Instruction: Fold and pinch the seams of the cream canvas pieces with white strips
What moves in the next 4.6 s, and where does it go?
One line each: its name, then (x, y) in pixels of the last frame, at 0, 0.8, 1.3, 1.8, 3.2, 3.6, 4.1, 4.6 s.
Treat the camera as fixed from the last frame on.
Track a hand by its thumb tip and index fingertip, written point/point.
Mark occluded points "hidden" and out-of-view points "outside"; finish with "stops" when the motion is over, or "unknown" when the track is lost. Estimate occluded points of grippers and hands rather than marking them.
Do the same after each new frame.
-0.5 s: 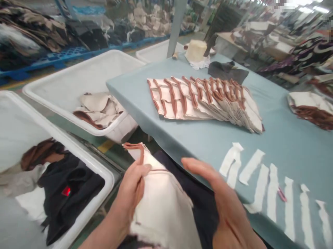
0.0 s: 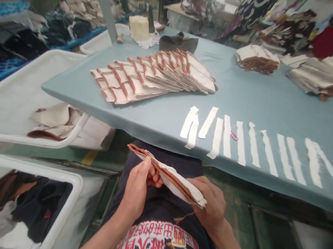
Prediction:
cream canvas piece with brown lining: (169, 178) (166, 173) (161, 182) (172, 188) (161, 164) (156, 174) (158, 178) (166, 184)
left hand: (150, 157)/(153, 177) (166, 175)/(169, 179) (160, 184)/(156, 196) (169, 180)/(166, 189) (161, 170)/(160, 181) (155, 162)/(150, 175) (161, 168)/(153, 181) (166, 170)/(157, 187)
right hand: (192, 188)/(185, 182) (170, 180)/(169, 179) (162, 186)/(169, 188) (169, 179)/(174, 185) (163, 174)/(166, 179) (155, 170)/(160, 175) (162, 179)/(164, 182) (173, 189)/(176, 199)

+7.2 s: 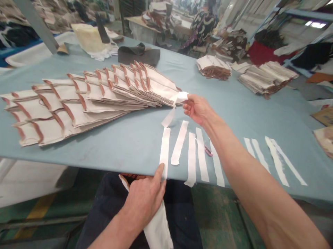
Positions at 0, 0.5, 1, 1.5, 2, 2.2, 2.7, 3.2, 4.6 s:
cream canvas piece with brown lining: (157, 223) (157, 216) (155, 220) outside outside outside outside outside outside
white fabric strip: (174, 107) (173, 98) (167, 102) (132, 179) (112, 231) (111, 237) outside outside (152, 232)
left hand: (160, 182)/(162, 165) (158, 182)/(162, 166) (159, 181)/(161, 163) (163, 227)/(168, 180) (78, 246)/(123, 204) (89, 238)/(116, 211) outside outside outside/(127, 214)
right hand: (186, 97)/(184, 98) (184, 87)/(183, 84) (178, 72)/(170, 88) (147, 118)/(128, 161) (161, 234)/outside outside outside/(166, 248) outside (152, 224)/(149, 232)

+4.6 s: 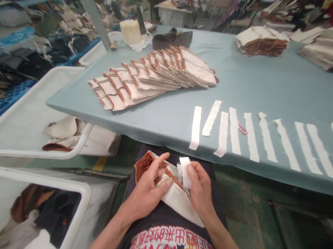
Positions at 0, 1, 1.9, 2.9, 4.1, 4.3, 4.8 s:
cream canvas piece with brown lining: (173, 192) (168, 190) (163, 192) (169, 188) (157, 212) (155, 219) (152, 218)
white fabric strip: (185, 173) (179, 186) (176, 192) (177, 184) (178, 236) (176, 240) (170, 224)
left hand: (172, 178)/(168, 157) (171, 167)/(169, 183) (168, 168)/(157, 187) (169, 177)/(169, 185) (159, 190)/(166, 202) (150, 195)/(159, 205) (147, 187)/(153, 193)
right hand: (187, 164)/(183, 172) (181, 187)/(189, 200) (174, 178)/(181, 190) (173, 174)/(181, 185) (168, 195)/(167, 162) (161, 193)/(166, 188) (163, 182)/(172, 188)

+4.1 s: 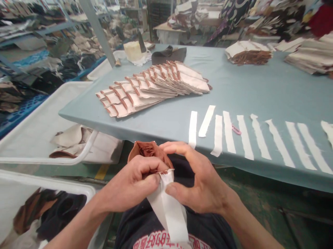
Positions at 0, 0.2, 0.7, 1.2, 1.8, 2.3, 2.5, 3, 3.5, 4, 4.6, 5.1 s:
cream canvas piece with brown lining: (157, 194) (155, 201) (153, 202) (154, 197) (161, 199) (154, 199) (153, 202) (172, 191) (167, 196) (154, 180) (148, 182) (161, 202)
white fabric strip: (174, 211) (173, 217) (169, 206) (165, 204) (174, 208) (166, 216) (165, 221) (161, 222) (153, 217) (143, 205) (133, 192) (130, 222)
left hand: (159, 177)/(165, 188) (152, 182)/(159, 190) (149, 177)/(154, 182) (150, 176)/(159, 180) (161, 177)/(167, 173) (162, 181)/(152, 185) (167, 186)/(156, 187) (174, 193)/(144, 189) (156, 179)/(143, 185) (145, 226)/(125, 236) (124, 164)/(108, 179) (157, 168)/(160, 177)
right hand: (166, 181)/(165, 153) (161, 181)/(164, 177) (163, 174)/(170, 178) (164, 180)/(166, 178) (178, 177)/(179, 181) (176, 182)/(175, 192) (173, 183)/(172, 194) (172, 193)/(174, 196) (170, 180)/(164, 191) (151, 223)/(162, 233) (164, 179)/(171, 188) (178, 165)/(181, 179)

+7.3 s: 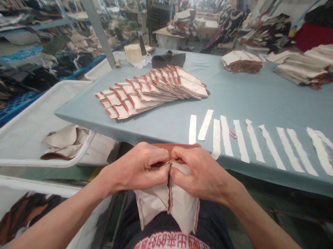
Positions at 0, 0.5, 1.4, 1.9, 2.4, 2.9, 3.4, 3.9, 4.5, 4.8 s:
cream canvas piece with brown lining: (169, 194) (167, 196) (181, 195) (180, 194) (185, 193) (178, 194) (164, 205) (160, 203) (173, 194) (171, 197)
white fabric strip: (148, 202) (152, 197) (163, 197) (165, 199) (172, 202) (161, 211) (144, 215) (134, 220) hidden hidden
left hand: (161, 166)/(153, 173) (158, 167)/(155, 175) (169, 171)/(173, 176) (170, 172)/(180, 177) (174, 179)/(183, 181) (170, 170)/(178, 175) (170, 185)/(153, 191) (159, 181)/(155, 188) (168, 180)/(156, 194) (160, 168)/(143, 180)
right hand: (174, 169)/(180, 171) (171, 171)/(174, 176) (186, 174)/(188, 184) (191, 174)/(183, 181) (188, 172)/(190, 187) (183, 175)/(191, 187) (166, 183)/(182, 195) (174, 179)/(178, 190) (184, 183)/(191, 179) (189, 179)/(196, 177)

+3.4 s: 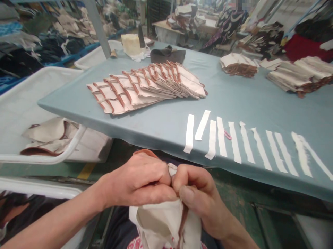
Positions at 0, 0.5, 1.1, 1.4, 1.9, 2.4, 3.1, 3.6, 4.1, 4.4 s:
cream canvas piece with brown lining: (168, 211) (161, 207) (174, 197) (171, 199) (202, 216) (189, 201) (173, 200) (171, 199) (169, 199) (174, 195)
white fabric strip: (146, 223) (134, 228) hidden hidden hidden hidden hidden hidden hidden hidden
left hand: (175, 191)/(154, 195) (160, 184)/(155, 191) (169, 183)/(157, 197) (160, 169)/(142, 183) (185, 183)/(189, 183) (182, 175)/(180, 188) (172, 171)/(174, 183) (182, 185)/(168, 179) (178, 176)/(169, 181) (177, 174)/(169, 180)
right hand: (171, 188)/(185, 200) (176, 182)/(179, 192) (184, 184)/(192, 181) (190, 181)/(196, 178) (205, 194)/(215, 201) (189, 176)/(195, 178) (187, 172)/(188, 182) (176, 174)/(183, 182) (174, 169)/(180, 176) (182, 171)/(181, 155)

